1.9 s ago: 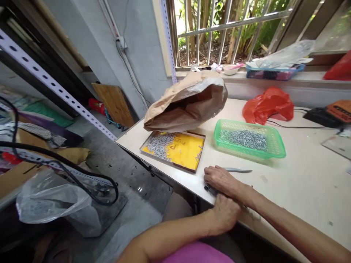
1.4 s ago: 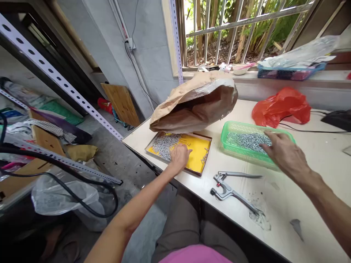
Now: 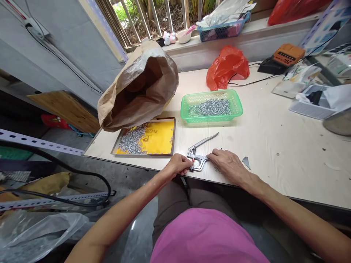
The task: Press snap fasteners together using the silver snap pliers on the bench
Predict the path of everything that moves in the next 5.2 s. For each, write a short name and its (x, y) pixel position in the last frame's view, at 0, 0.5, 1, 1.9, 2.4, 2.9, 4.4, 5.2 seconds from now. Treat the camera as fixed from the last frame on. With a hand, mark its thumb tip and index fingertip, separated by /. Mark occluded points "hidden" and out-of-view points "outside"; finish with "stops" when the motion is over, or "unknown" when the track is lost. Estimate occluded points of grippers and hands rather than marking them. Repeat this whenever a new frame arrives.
silver snap pliers: (201, 156) (201, 155) (201, 156) (209, 155) (199, 159) stops
left hand: (195, 163)/(190, 168) (197, 164)/(190, 169) (194, 163)/(190, 168) (211, 159)/(208, 156) (217, 173)/(222, 167) (186, 179)/(187, 177) (193, 165)/(190, 168) (193, 169)/(188, 171)
right hand: (216, 160)/(212, 162) (213, 164)/(206, 139) (213, 160)/(210, 147) (216, 157)/(218, 157) (212, 141)/(212, 143) (184, 167)/(185, 170) (215, 165)/(213, 167) (215, 165)/(214, 168)

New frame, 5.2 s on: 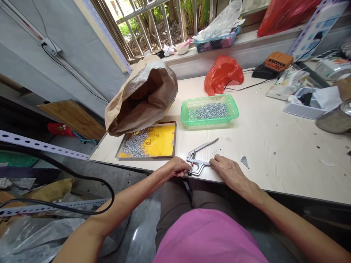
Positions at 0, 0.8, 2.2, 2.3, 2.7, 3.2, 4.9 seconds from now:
silver snap pliers: (200, 160) (200, 161) (208, 159) (209, 158) (209, 161) (198, 162) (199, 163)
left hand: (194, 170)/(189, 172) (195, 172)/(190, 174) (210, 168)/(211, 153) (210, 168)/(210, 153) (210, 164)/(208, 162) (225, 181)/(223, 168) (143, 146)/(144, 148)
right hand: (215, 166)/(214, 168) (214, 171)/(206, 145) (215, 168)/(212, 155) (215, 168)/(213, 155) (214, 162)/(215, 164) (215, 148)/(213, 148) (213, 156)/(209, 152)

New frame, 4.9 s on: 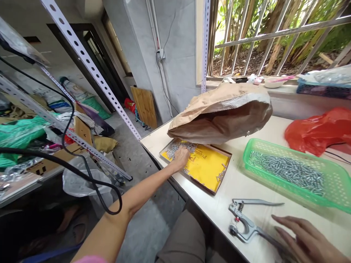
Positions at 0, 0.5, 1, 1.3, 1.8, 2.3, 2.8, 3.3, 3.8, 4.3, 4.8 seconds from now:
silver snap pliers: (250, 221) (248, 214) (248, 221) (249, 213) (251, 213) (251, 212) (253, 214) (250, 211) (251, 212) (251, 213) (255, 216)
left hand: (189, 154)/(188, 156) (186, 154)/(188, 156) (192, 157)/(193, 158) (231, 202)/(229, 201) (245, 219)/(238, 220) (241, 220)/(236, 222) (247, 224)/(237, 222) (243, 221)/(238, 222) (240, 219)/(238, 221) (242, 221)/(238, 222) (246, 215)/(243, 212)
right hand: (283, 233)/(273, 218) (268, 246)/(258, 230) (269, 242)/(259, 224) (270, 231)/(261, 227) (272, 230)/(263, 226) (273, 229)/(265, 227) (272, 229)/(270, 210) (270, 234)/(271, 196) (272, 238)/(271, 197) (273, 236)/(271, 203) (272, 233)/(273, 214)

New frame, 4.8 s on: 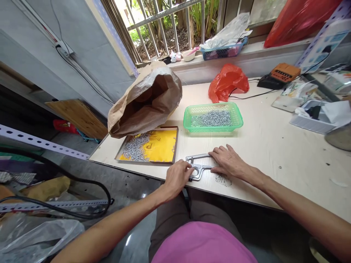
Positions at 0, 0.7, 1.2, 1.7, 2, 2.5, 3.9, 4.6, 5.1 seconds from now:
silver snap pliers: (201, 165) (208, 164) (197, 166) (197, 169) (196, 172) (196, 172) (198, 169) stops
left hand: (194, 169)/(193, 167) (210, 166)/(208, 164) (218, 184)/(220, 175) (225, 216)/(224, 206) (158, 164)/(162, 164) (146, 145)/(147, 147) (184, 171)/(184, 174) (191, 176)/(186, 179) (192, 179)/(186, 181)
right hand: (212, 169)/(210, 157) (213, 164)/(215, 165) (215, 153)/(214, 152) (187, 176)/(188, 179) (181, 161)/(181, 164) (213, 135)/(210, 131) (211, 176)/(207, 174) (212, 175)/(208, 173) (210, 177)/(205, 152)

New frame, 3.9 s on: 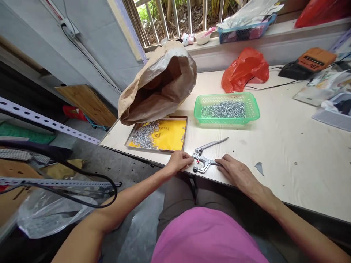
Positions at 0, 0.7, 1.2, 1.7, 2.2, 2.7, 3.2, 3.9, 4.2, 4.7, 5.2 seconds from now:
silver snap pliers: (207, 159) (207, 159) (207, 159) (207, 159) (216, 157) (211, 155) (205, 158) (203, 162) (203, 162) (205, 160) (206, 159)
left hand: (192, 161)/(192, 164) (200, 166)/(194, 168) (200, 168)/(194, 170) (204, 165)/(201, 162) (215, 164)/(214, 155) (218, 166)/(221, 158) (229, 196)/(228, 189) (156, 133)/(156, 135) (154, 133)/(155, 134) (192, 161)/(191, 163) (198, 164)/(194, 168)
right hand: (220, 166)/(216, 164) (221, 165)/(217, 164) (218, 168)/(214, 143) (219, 165)/(218, 154) (220, 163)/(221, 157) (223, 153)/(222, 149) (196, 164)/(196, 166) (219, 119)/(216, 113) (221, 159)/(218, 155) (219, 166)/(216, 164) (220, 166)/(215, 163)

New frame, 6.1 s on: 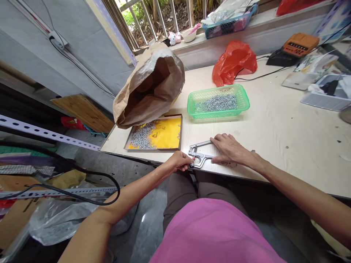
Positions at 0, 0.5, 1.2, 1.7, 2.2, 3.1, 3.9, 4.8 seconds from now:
silver snap pliers: (202, 154) (211, 151) (208, 150) (199, 155) (193, 159) (198, 156) (201, 155) (201, 155)
left hand: (196, 161)/(191, 166) (211, 160)/(212, 144) (214, 158)/(214, 150) (226, 178)/(225, 169) (162, 140)/(164, 140) (178, 140)/(178, 143) (196, 158)/(190, 163) (197, 162)/(189, 164)
right hand: (212, 160)/(211, 144) (218, 161)/(217, 146) (218, 154)/(218, 146) (195, 153)/(195, 154) (191, 126)/(189, 125) (215, 163)/(211, 162) (216, 160)/(215, 163) (213, 162)/(211, 140)

